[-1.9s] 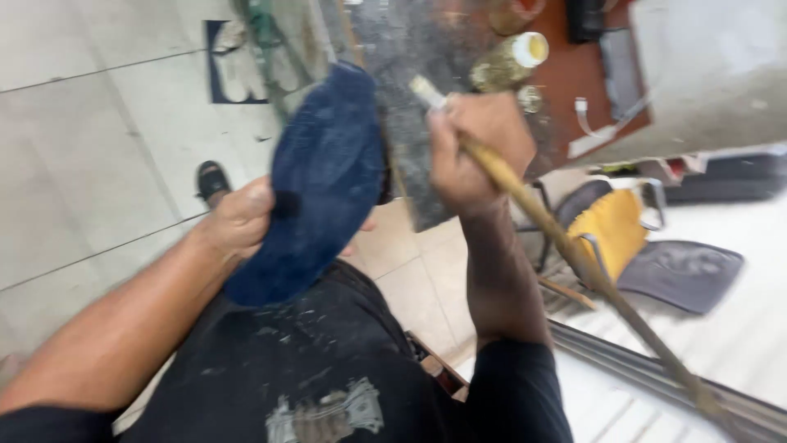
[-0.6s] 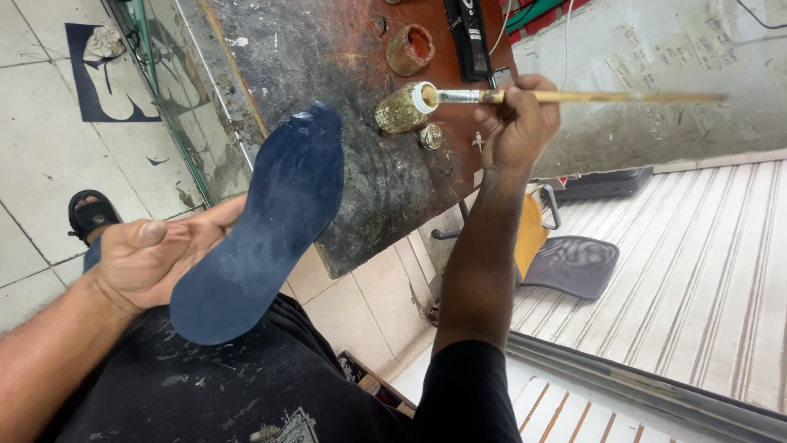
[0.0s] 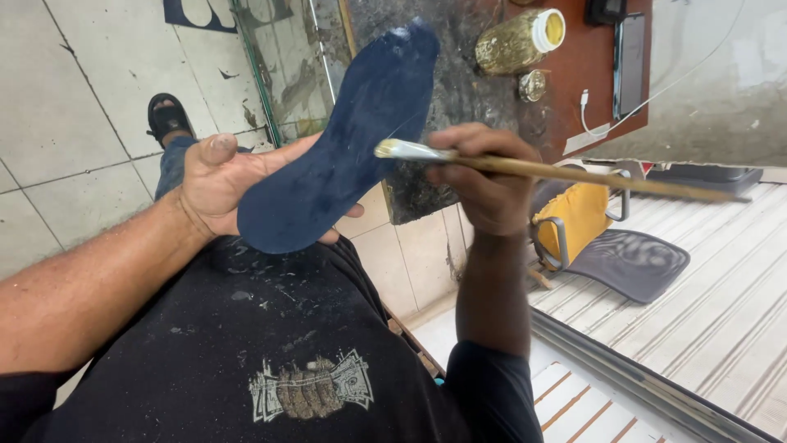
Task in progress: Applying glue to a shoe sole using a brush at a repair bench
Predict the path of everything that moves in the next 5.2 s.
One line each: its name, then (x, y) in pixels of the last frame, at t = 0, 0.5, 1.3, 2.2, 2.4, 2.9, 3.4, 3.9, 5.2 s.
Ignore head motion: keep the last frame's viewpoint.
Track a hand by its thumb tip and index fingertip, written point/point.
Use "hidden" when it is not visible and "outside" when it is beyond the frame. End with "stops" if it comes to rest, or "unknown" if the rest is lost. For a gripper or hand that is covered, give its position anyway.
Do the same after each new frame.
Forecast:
navy blue shoe sole: (347, 139) (346, 141) (351, 144) (346, 148) (348, 145) (325, 164) (317, 187) (308, 187) (350, 155)
long wooden-handled brush: (561, 174) (550, 98) (567, 177) (556, 201) (536, 190) (548, 184) (534, 162) (552, 144) (531, 250)
left hand: (230, 143)/(346, 138) (247, 165)/(345, 131) (250, 167)/(347, 134) (237, 146)/(346, 144) (233, 142)/(346, 139) (235, 138)/(339, 136) (246, 167)/(347, 146) (245, 164)/(345, 155) (217, 132)/(336, 143)
right hand: (444, 166)/(465, 149) (392, 130)/(399, 138) (424, 166)/(438, 167) (416, 190)/(437, 194) (375, 205)/(400, 199) (388, 109)/(412, 124) (385, 117)/(390, 137) (381, 110)/(402, 123) (440, 166)/(447, 175)

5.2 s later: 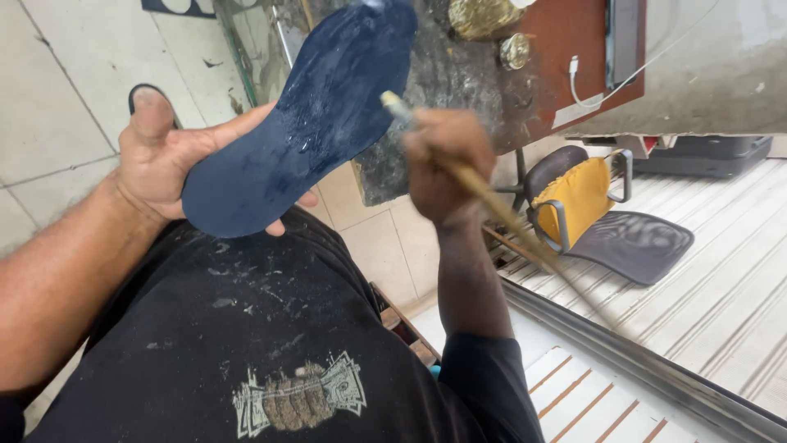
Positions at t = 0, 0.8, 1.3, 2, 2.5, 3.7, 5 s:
navy blue shoe sole: (305, 123) (273, 98) (230, 79) (272, 100) (280, 97) (295, 98) (275, 93)
long wooden-handled brush: (509, 224) (615, 246) outside outside (485, 132) (509, 122) (548, 210)
left hand: (139, 95)/(291, 111) (104, 42)/(248, 122) (6, 51)/(210, 79) (36, 80)/(248, 82) (71, 80)/(271, 83) (117, 99)/(272, 91) (25, 72)/(247, 81)
right hand: (408, 134)/(415, 144) (530, 133)/(536, 125) outside outside (366, 136)/(385, 113) (344, 132)/(351, 148) (406, 138)/(409, 161)

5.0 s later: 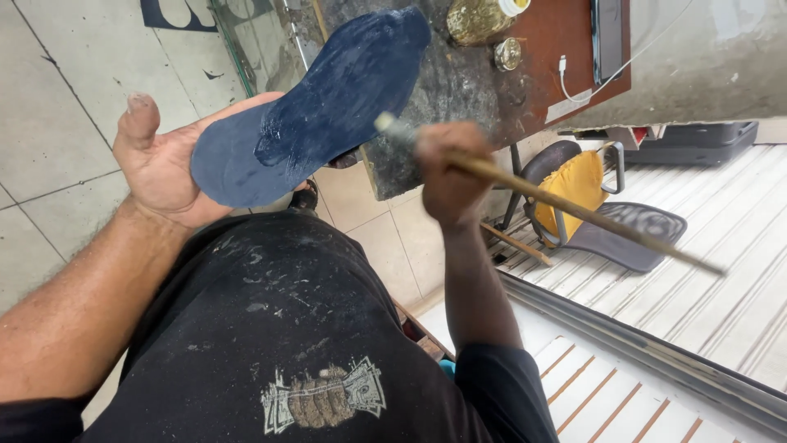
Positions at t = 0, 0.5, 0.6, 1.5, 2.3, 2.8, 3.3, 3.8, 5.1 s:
navy blue shoe sole: (317, 111) (314, 113) (312, 107) (305, 124) (312, 111) (324, 111) (315, 101) (296, 49) (332, 161)
long wooden-handled brush: (550, 198) (532, 206) (522, 216) (477, 152) (460, 226) (551, 65) outside outside (546, 136)
left hand: (135, 104)/(290, 101) (138, 103)/(287, 102) (136, 99)/(288, 97) (206, 133)/(290, 104) (204, 118)/(292, 98) (211, 115)/(302, 100) (220, 197)/(250, 82) (285, 134)/outside (241, 135)/(328, 162)
right hand: (424, 144)/(428, 163) (417, 148)/(414, 168) (386, 176)/(391, 188) (359, 86)/(368, 105) (327, 150)/(340, 171) (424, 22)/(429, 21) outside outside (416, 99)/(430, 97)

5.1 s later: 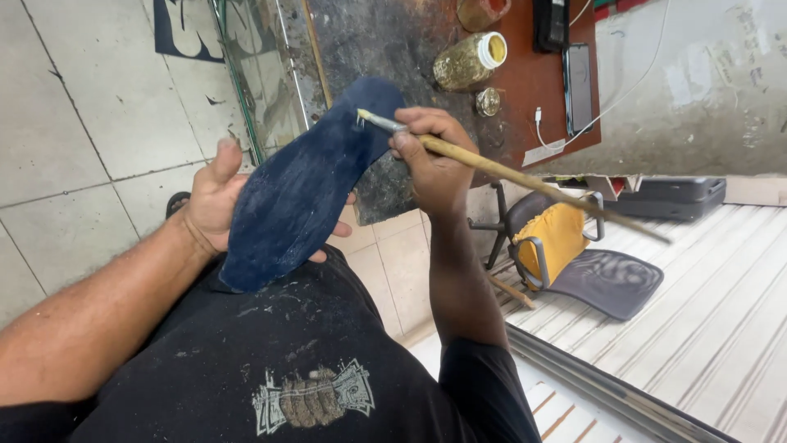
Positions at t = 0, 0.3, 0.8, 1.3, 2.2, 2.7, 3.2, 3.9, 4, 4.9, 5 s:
navy blue shoe sole: (314, 185) (303, 182) (306, 181) (302, 183) (279, 178) (291, 179) (304, 177) (300, 170) (294, 173) (309, 172) (316, 178)
long wooden-handled brush: (513, 176) (495, 160) (522, 121) (549, 85) (453, 240) (534, 178) (552, 90) (532, 175) (520, 200) (634, 30) (696, 52)
left hand: (228, 154)/(310, 185) (200, 147)/(303, 182) (201, 142)/(307, 179) (202, 147)/(302, 178) (193, 135)/(299, 162) (193, 136)/(307, 137) (199, 144)/(305, 150) (201, 130)/(306, 153) (189, 123)/(301, 145) (191, 110)/(329, 158) (200, 120)/(329, 161)
right hand: (396, 134)/(409, 133) (377, 123)/(390, 126) (397, 98)/(405, 100) (385, 101)/(400, 101) (301, 166)/(315, 179) (406, 110)/(412, 123) (405, 79)/(417, 82) (408, 114)/(404, 131) (379, 147)/(389, 152) (546, 35)/(555, 31) (578, 41)/(589, 38)

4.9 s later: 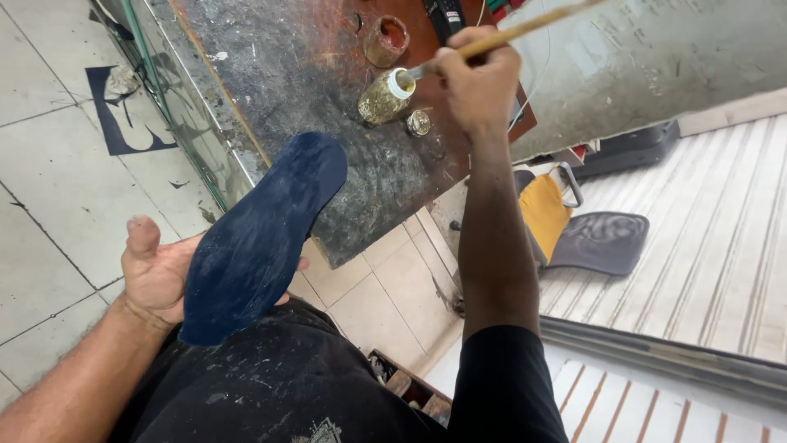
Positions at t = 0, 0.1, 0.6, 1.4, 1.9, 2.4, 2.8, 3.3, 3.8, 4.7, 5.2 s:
long wooden-handled brush: (510, 36) (568, 40) (504, 132) (473, 114) (474, 123) (457, 94) (496, 213) (477, 200) (463, 167) (481, 148) (467, 126)
left hand: (139, 222)/(278, 222) (151, 226)/(280, 222) (155, 233)/(281, 221) (160, 238)/(266, 230) (163, 240)/(267, 230) (165, 239)/(271, 239) (167, 241)/(266, 234) (158, 237)/(263, 234) (154, 239)/(264, 234) (152, 238)/(262, 238) (150, 239)/(262, 240)
right hand: (441, 58)/(447, 53) (470, 55)/(478, 51) (497, 109)/(453, 119) (361, 139)/(370, 139) (359, 144)/(369, 145) (343, 125)/(357, 116) (364, 184)/(375, 196) (360, 210)/(365, 215) (393, 154)/(399, 160) (378, 157)/(387, 165) (356, 134)/(367, 138)

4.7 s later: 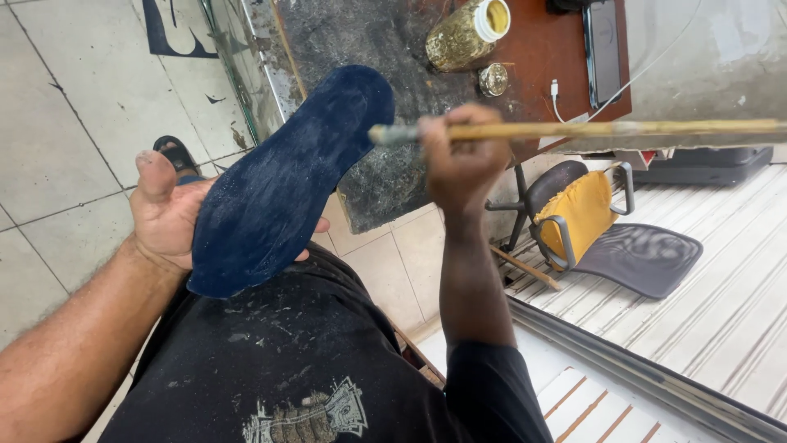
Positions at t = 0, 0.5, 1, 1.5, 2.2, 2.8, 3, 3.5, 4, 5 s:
navy blue shoe sole: (289, 182) (288, 184) (284, 183) (280, 184) (284, 182) (284, 179) (280, 181) (296, 188) (308, 210) (295, 188)
long wooden-handled brush: (578, 129) (571, 95) (587, 52) (581, 132) (570, 204) (574, 85) (565, 77) outside outside (588, 148)
left hand: (147, 157)/(280, 184) (144, 159)/(279, 187) (137, 159)/(295, 178) (137, 156)/(278, 171) (133, 151)/(276, 174) (138, 153)/(279, 180) (130, 162)/(276, 188) (167, 145)/(316, 172) (164, 202)/(298, 187) (188, 168)/(298, 198)
right hand: (439, 113)/(448, 126) (420, 77)/(433, 84) (408, 53)/(422, 67) (422, 108)/(439, 118) (411, 154)/(412, 177) (409, 72)/(424, 82) (391, 66)/(412, 69) outside outside (444, 102)/(447, 115)

